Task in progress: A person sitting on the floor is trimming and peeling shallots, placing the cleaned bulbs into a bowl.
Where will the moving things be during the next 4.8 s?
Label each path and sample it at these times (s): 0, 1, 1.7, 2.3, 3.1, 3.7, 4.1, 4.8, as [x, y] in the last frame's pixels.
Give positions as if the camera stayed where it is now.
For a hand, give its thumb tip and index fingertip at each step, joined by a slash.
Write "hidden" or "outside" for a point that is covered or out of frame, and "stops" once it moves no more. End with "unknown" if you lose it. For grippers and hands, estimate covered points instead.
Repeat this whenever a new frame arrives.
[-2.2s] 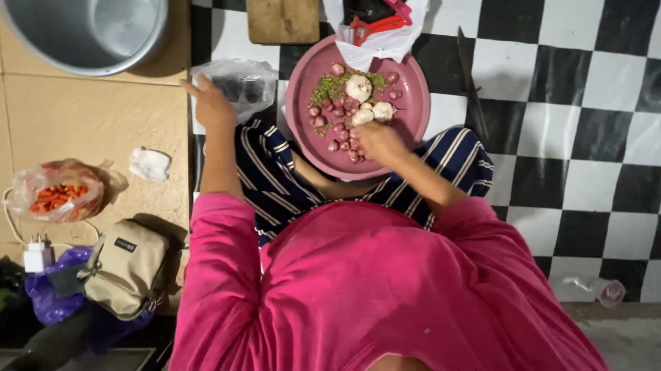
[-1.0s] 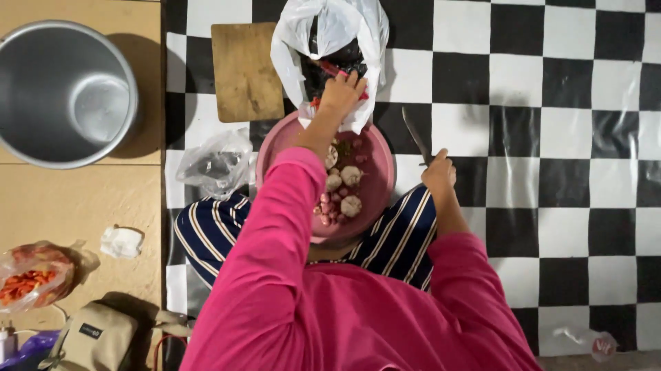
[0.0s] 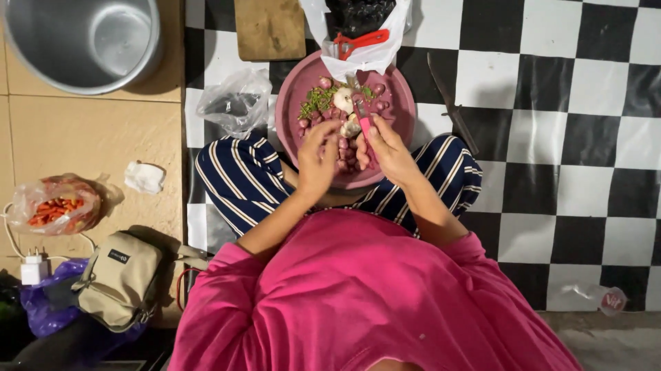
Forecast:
small pink-handled knife: [362, 113] [394, 166] [378, 151] [375, 145] [360, 141] [360, 137] [377, 149] [361, 135]
small purple shallot: hidden [331, 113] [354, 131] [357, 130] [345, 130] stops
left hand: [333, 137]/[340, 123] [335, 113]/[337, 105] [356, 142]/[356, 126] [362, 136]/[357, 122] [347, 138]/[348, 124] [349, 136]/[347, 127] [352, 134]/[350, 123] [345, 130]/[346, 115]
right hand: [371, 130]/[360, 119] [394, 144]/[380, 139] [364, 124]/[364, 131] [366, 126]/[361, 123] [352, 146]/[352, 125] [355, 140]/[352, 127] [376, 121]/[372, 117] [353, 138]/[348, 120]

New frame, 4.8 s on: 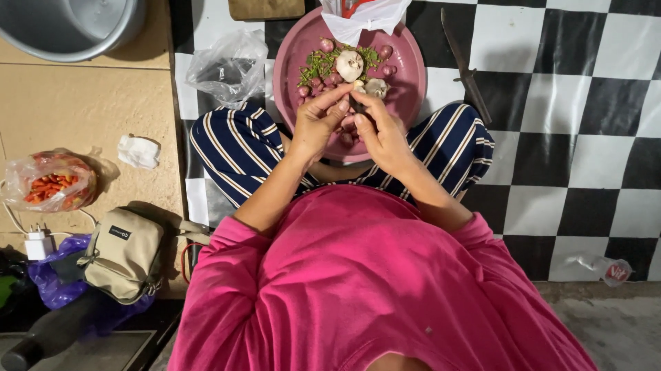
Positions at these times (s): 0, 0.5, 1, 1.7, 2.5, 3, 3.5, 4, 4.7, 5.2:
small pink-handled knife: [364, 113] [364, 114] [366, 118] [383, 134] [367, 118] [363, 119] [387, 139] [374, 123] [364, 118] [387, 134]
left hand: [347, 103]/[347, 86] [349, 103]/[349, 87] [348, 104]/[349, 87] [352, 106]/[348, 85] [356, 116]/[353, 92] [352, 118]/[353, 94] [354, 114]/[354, 89] [344, 102]/[344, 80] [349, 107]/[350, 95] [351, 112]/[357, 97]
right hand: [356, 114]/[350, 93] [358, 116]/[351, 99] [361, 115]/[354, 97] [377, 101]/[368, 88] [361, 117]/[352, 100] [356, 122]/[353, 101] [385, 97]/[379, 87] [372, 111]/[369, 96] [358, 121]/[356, 102] [384, 99]/[379, 95]

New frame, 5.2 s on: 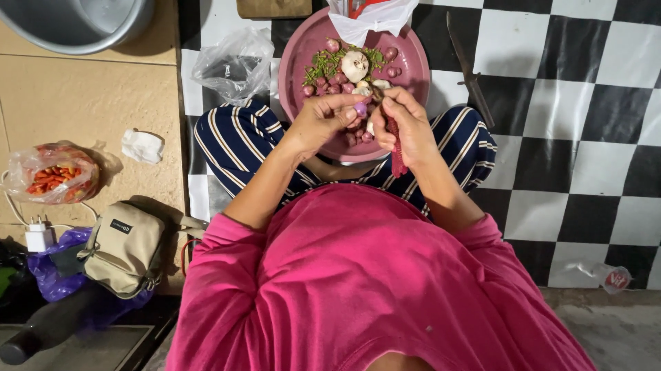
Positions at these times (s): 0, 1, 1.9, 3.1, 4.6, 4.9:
small pink-handled knife: [391, 134] [374, 121] [369, 113] [377, 119] [370, 116] [384, 129]
small purple shallot: [360, 108] [350, 99] [353, 94] stops
left hand: [355, 112]/[361, 96] [349, 101]/[352, 83] [353, 102]/[353, 85] stops
right hand: [389, 99]/[384, 95] [372, 113]/[364, 97] [365, 116]/[362, 90] [380, 107]/[368, 89] [365, 118]/[366, 93] [383, 102]/[374, 86]

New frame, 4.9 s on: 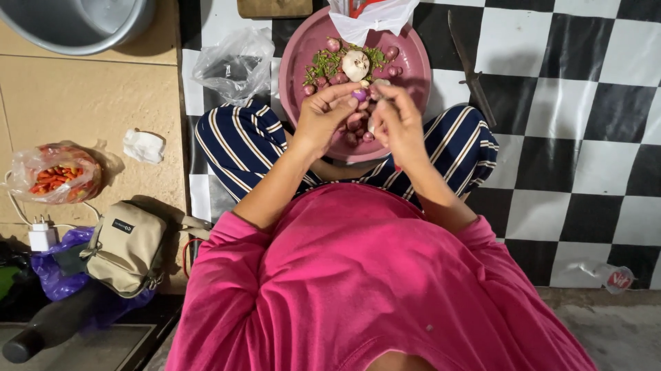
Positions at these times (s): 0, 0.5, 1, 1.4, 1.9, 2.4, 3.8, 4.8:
small pink-handled knife: [385, 128] [386, 137] [398, 157] [398, 151] [386, 112] [369, 116] [390, 139] [377, 121]
small purple shallot: [358, 95] [340, 97] [281, 92] [236, 88] stops
plump pinkish shallot: [334, 44] [334, 44] [334, 44] [334, 40] [350, 76] [352, 97] [360, 94] [356, 91]
left hand: [357, 100]/[357, 84] [340, 102]/[344, 87] [236, 78]/[236, 76] [337, 61]/[339, 47] [355, 92]/[353, 62] [351, 108]/[350, 80] [363, 107]/[359, 76] [351, 101]/[348, 77]
right hand: [384, 100]/[375, 85] [380, 103]/[378, 93] [384, 124]/[381, 114] [383, 121]/[379, 104] [383, 98]/[379, 75] [365, 122]/[360, 89] [387, 102]/[377, 93] [367, 113]/[365, 81]

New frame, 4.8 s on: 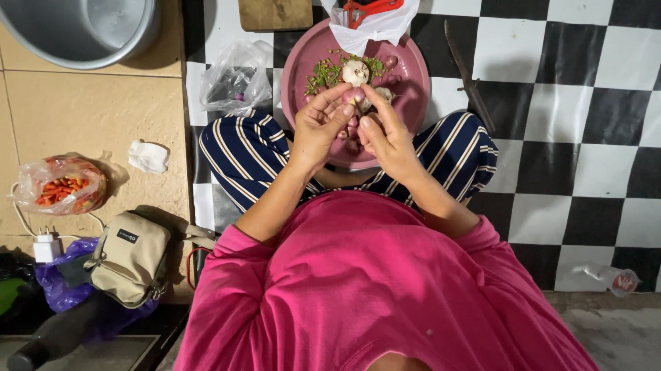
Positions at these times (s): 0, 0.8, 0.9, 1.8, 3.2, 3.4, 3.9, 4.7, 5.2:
small pink-handled knife: [375, 126] [382, 135] [388, 140] [389, 139] [373, 122] [369, 121] [382, 137] [384, 127] [367, 118]
plump pinkish shallot: [353, 96] [354, 107] [353, 108] [342, 104] [351, 101] stops
left hand: [350, 107]/[346, 83] [353, 119]/[355, 94] [349, 119]/[355, 96] [346, 112]/[351, 95] [345, 101]/[353, 95] [345, 103]/[351, 101] [344, 102]/[352, 99] [345, 103]/[353, 87] [351, 106]/[352, 88]
right hand: [365, 118]/[363, 87] [376, 118]/[367, 100] [382, 113]/[371, 101] [383, 102]/[378, 122] [363, 120]/[356, 95] [358, 118]/[353, 93] [374, 108]/[361, 96] [379, 114]/[379, 99] [363, 119]/[354, 100]

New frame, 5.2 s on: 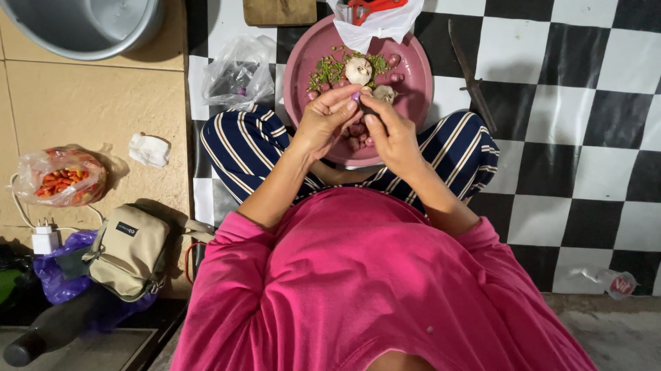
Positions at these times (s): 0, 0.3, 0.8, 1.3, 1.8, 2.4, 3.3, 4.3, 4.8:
small pink-handled knife: [372, 115] [404, 132] [399, 142] [400, 142] [405, 141] [385, 132] [387, 144] [360, 122] [383, 130]
plump pinkish shallot: [355, 97] [274, 75] [250, 84] stops
reddish shallot: hidden hidden hidden [350, 90] [355, 84] [358, 97] [360, 104] [343, 111] [353, 105]
left hand: [356, 103]/[357, 85] [283, 75]/[282, 57] [335, 87]/[335, 89] [347, 93]/[351, 93] [355, 96]/[355, 90] [360, 106]/[356, 85] [365, 110]/[366, 91] [350, 120]/[352, 105] [359, 116]/[358, 102]
right hand: [368, 116]/[359, 97] [401, 101]/[394, 85] [387, 123]/[389, 119] [391, 120]/[388, 110] [396, 119]/[394, 108] [373, 117]/[370, 92] [381, 106]/[371, 130] [351, 128]/[346, 102] [382, 93]/[377, 92]

